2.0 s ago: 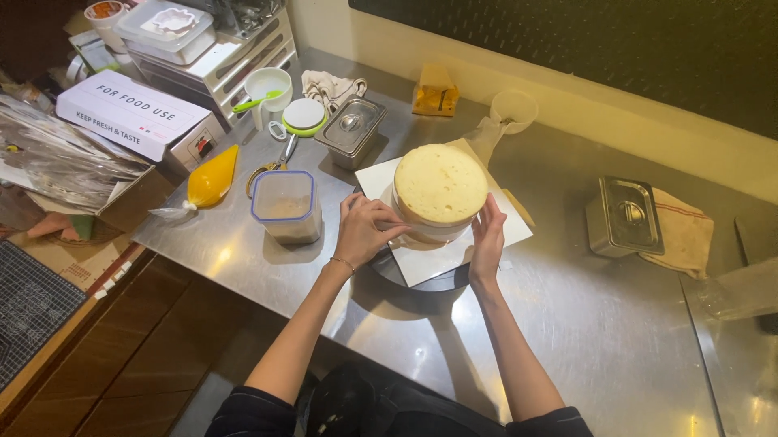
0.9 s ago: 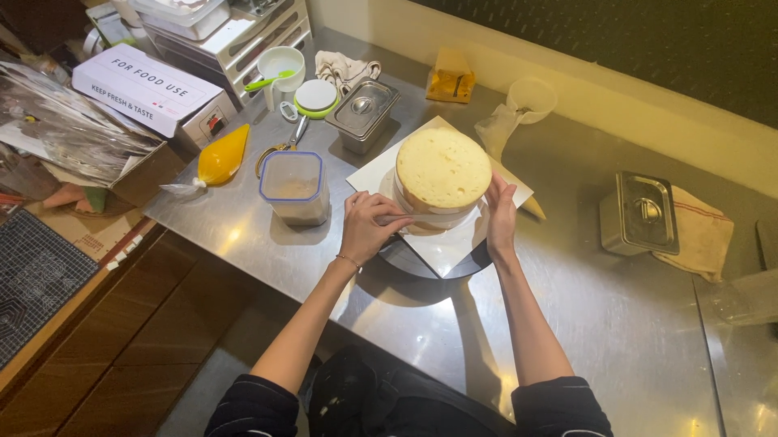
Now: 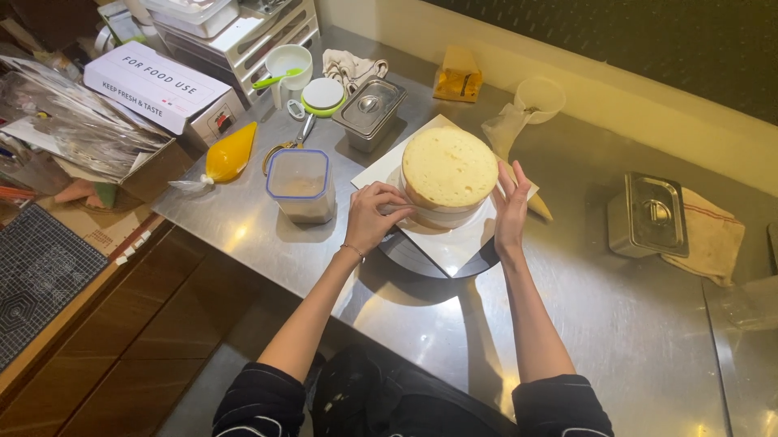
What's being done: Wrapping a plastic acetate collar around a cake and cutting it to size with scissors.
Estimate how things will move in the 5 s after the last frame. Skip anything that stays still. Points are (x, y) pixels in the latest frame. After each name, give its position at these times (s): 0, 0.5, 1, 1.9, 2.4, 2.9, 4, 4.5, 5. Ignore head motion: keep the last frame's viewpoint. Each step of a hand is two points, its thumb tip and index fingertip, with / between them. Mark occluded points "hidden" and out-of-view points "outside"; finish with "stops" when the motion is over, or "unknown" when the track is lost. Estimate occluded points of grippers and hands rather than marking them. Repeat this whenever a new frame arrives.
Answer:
left hand: (413, 211)/(406, 204) (412, 212)/(404, 204) (415, 230)/(408, 230) (412, 221)/(404, 219) (412, 231)/(404, 227) (408, 217)/(403, 210) (403, 207)/(399, 201) (406, 227)/(401, 229) (403, 215)/(398, 214)
right hand: (532, 186)/(514, 161) (532, 185)/(515, 161) (529, 187)/(507, 164) (524, 184)/(498, 166) (525, 186)/(497, 167) (526, 186)/(506, 164) stops

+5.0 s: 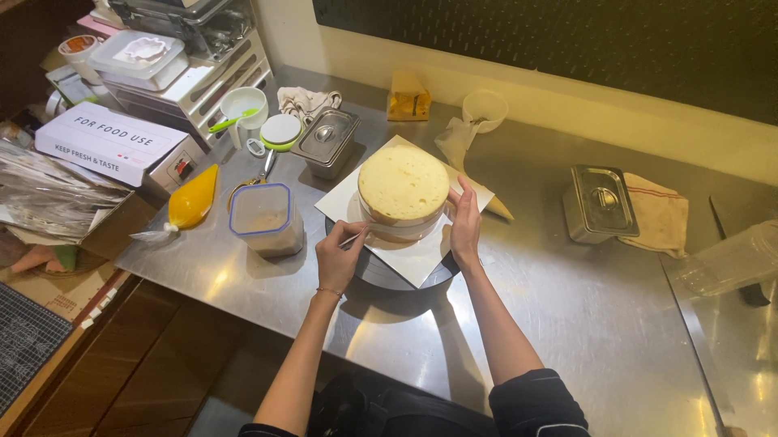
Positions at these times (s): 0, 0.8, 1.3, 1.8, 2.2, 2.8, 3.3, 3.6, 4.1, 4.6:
white square cake board: (404, 210) (414, 209) (412, 209) (412, 209) (412, 209) (412, 209) (412, 209) (413, 205) (403, 201) (393, 198)
gold-handled scissors: (259, 178) (259, 178) (259, 178) (259, 178) (259, 178) (224, 151) (375, 174) (444, 255) (439, 230) (421, 237)
left hand: (368, 232)/(362, 232) (368, 219)/(353, 216) (335, 193)/(331, 183) (173, 204)/(140, 193) (125, 194)/(114, 185) (112, 170)/(103, 158) (361, 201)/(356, 183) (365, 215)/(348, 197) (367, 240)/(357, 232) (380, 261)/(379, 253)
right hand: (472, 192)/(459, 176) (472, 209)/(468, 192) (471, 214)/(480, 197) (305, 234)/(295, 214) (235, 203)/(239, 194) (231, 149)/(232, 163) (363, 167)/(356, 195) (435, 219)/(424, 277) (415, 203)/(447, 259) (385, 207)/(415, 263)

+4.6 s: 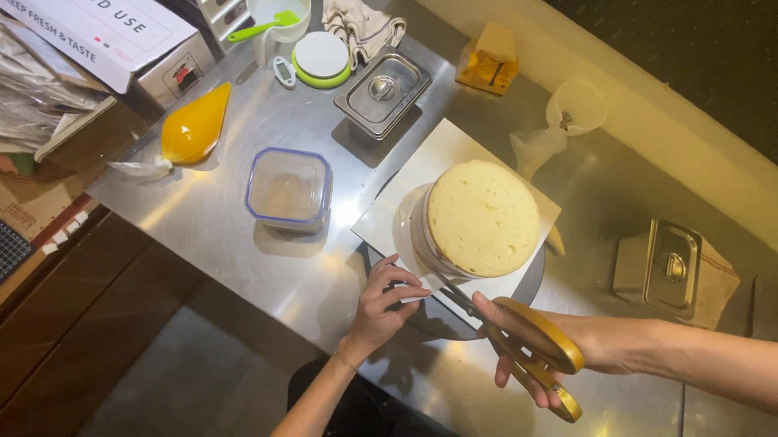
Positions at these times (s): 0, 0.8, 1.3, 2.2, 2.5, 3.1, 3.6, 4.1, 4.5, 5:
round sponge cake: (480, 220) (479, 218) (479, 218) (507, 235) (476, 220) (490, 238) (458, 229) stops
white square cake board: (458, 226) (455, 224) (455, 224) (494, 250) (465, 238) (470, 261) (440, 255) (429, 245) stops
dark round turntable: (452, 254) (451, 250) (451, 250) (471, 265) (438, 243) (450, 250) (439, 240) stops
gold-handled scissors: (504, 330) (495, 325) (491, 321) (583, 336) (574, 330) (594, 354) stops
clear acetate collar: (446, 266) (443, 266) (464, 283) stops
small clear plastic offcut: hidden (426, 293) (382, 278) (401, 193) (343, 215) hidden hidden hidden hidden hidden
beige paper tissue: (497, 41) (497, 41) (497, 41) (497, 41) (497, 41) (497, 41) (497, 41) (490, 48) outside (563, 337)
left hand: (422, 295)/(426, 293) (425, 296)/(430, 294) (396, 274)/(396, 266) (390, 192)/(390, 191) (338, 225)/(336, 217) (387, 231)/(356, 197) (370, 188)/(366, 167) (360, 225)/(351, 198) (374, 188)/(381, 169) (553, 410)/(530, 321)
right hand: (482, 297)/(486, 355) (472, 293)/(479, 346) (485, 292)/(490, 364) (572, 340)/(597, 341) (565, 335)/(582, 337) (622, 258)/(609, 243) (568, 183)/(560, 167) (489, 59)/(491, 61) outside (544, 358)/(534, 319)

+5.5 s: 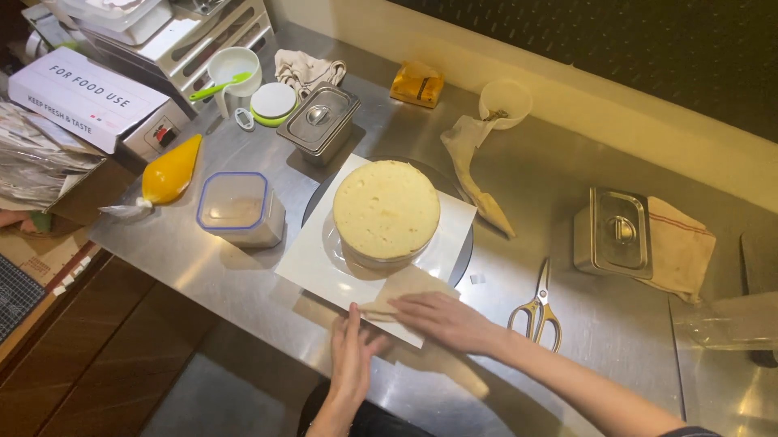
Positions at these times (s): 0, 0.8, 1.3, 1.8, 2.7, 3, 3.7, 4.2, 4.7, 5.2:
white square cake board: (378, 248) (377, 234) (377, 229) (377, 227) (378, 225) (376, 228) (385, 222) (393, 219) (399, 230) (402, 232)
beige paper tissue: (407, 295) (394, 273) (429, 272) (500, 246) (507, 213) (374, 302) (499, 226) (487, 237) (419, 279) (517, 230)
left hand: (355, 310)/(338, 313) (303, 259)/(303, 261) (298, 231)/(301, 234) (301, 221)/(304, 227) (294, 190)/(297, 188) (335, 306)/(327, 304) (333, 281)/(336, 294) (299, 230)/(307, 238) (382, 309)/(404, 319) (363, 305)/(382, 318)
right hand: (414, 325)/(397, 312) (390, 324)/(379, 289) (418, 292)/(407, 283) (500, 263)/(488, 248) (505, 235)/(495, 222) (381, 298)/(376, 291) (502, 247)/(492, 237) (498, 258)/(482, 238) (414, 307)/(400, 287) (535, 247)/(512, 227)

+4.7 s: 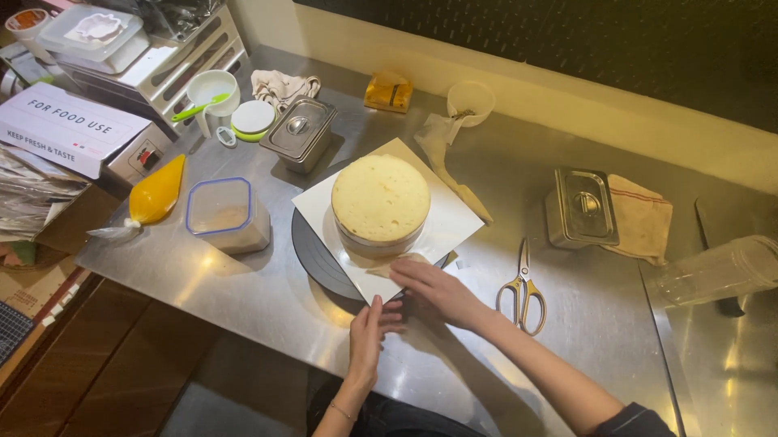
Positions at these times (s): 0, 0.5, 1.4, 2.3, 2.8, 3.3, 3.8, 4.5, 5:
beige paper tissue: (410, 263) (495, 213) (421, 253) (419, 266) (340, 298) (277, 279) (307, 279) (337, 252) (332, 281)
left hand: (378, 299)/(400, 307) (360, 298)/(379, 309) (324, 284)/(336, 307) (341, 302)/(369, 319) (308, 314)/(349, 302) (295, 286)/(317, 293) (328, 305)/(345, 307) (339, 323)/(344, 299) (307, 282)/(306, 278)
right hand: (408, 294)/(393, 275) (514, 228)/(491, 213) (426, 255)/(423, 250) (436, 281)/(424, 264) (356, 314)/(343, 297) (298, 297)/(291, 281) (316, 294)/(314, 289) (349, 277)/(338, 256) (350, 302)/(331, 286)

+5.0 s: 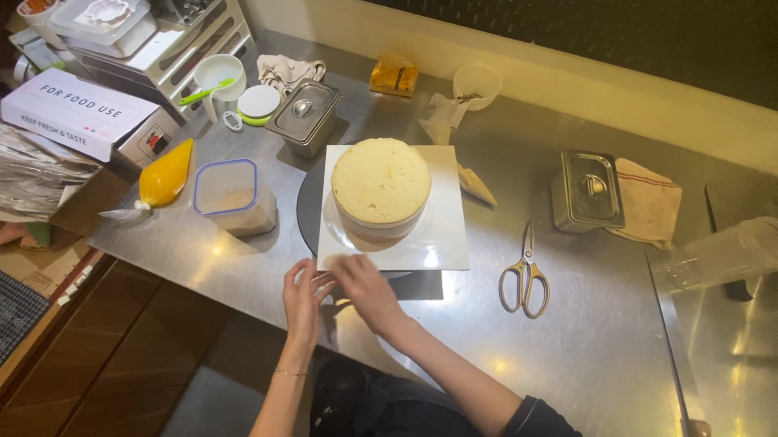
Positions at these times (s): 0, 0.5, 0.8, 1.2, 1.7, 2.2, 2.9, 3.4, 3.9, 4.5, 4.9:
white square cake board: (393, 210) (382, 219) (381, 219) (383, 217) (378, 220) stops
beige paper tissue: (334, 262) (437, 226) (378, 253) (312, 284) (465, 209) (429, 206) (457, 181) (459, 175) (447, 180) (463, 212) hidden
left hand: (310, 264)/(309, 260) (340, 284)/(342, 287) (345, 294)/(352, 298) (328, 293)/(342, 282) (317, 279)/(312, 272) (283, 251)/(287, 242) (280, 243)/(284, 234) (279, 239)/(283, 232) (279, 240)/(283, 232) (281, 247)/(282, 239) (370, 192)/(362, 159)
right hand: (352, 283)/(333, 267) (444, 229)/(440, 230) (387, 274)/(377, 266) (333, 295)/(316, 283) (465, 231)/(462, 226) (436, 214)/(429, 209) (459, 204)/(456, 197) (462, 184)/(457, 179) (449, 182)/(444, 180) (462, 210)/(460, 201) (394, 185)/(392, 156)

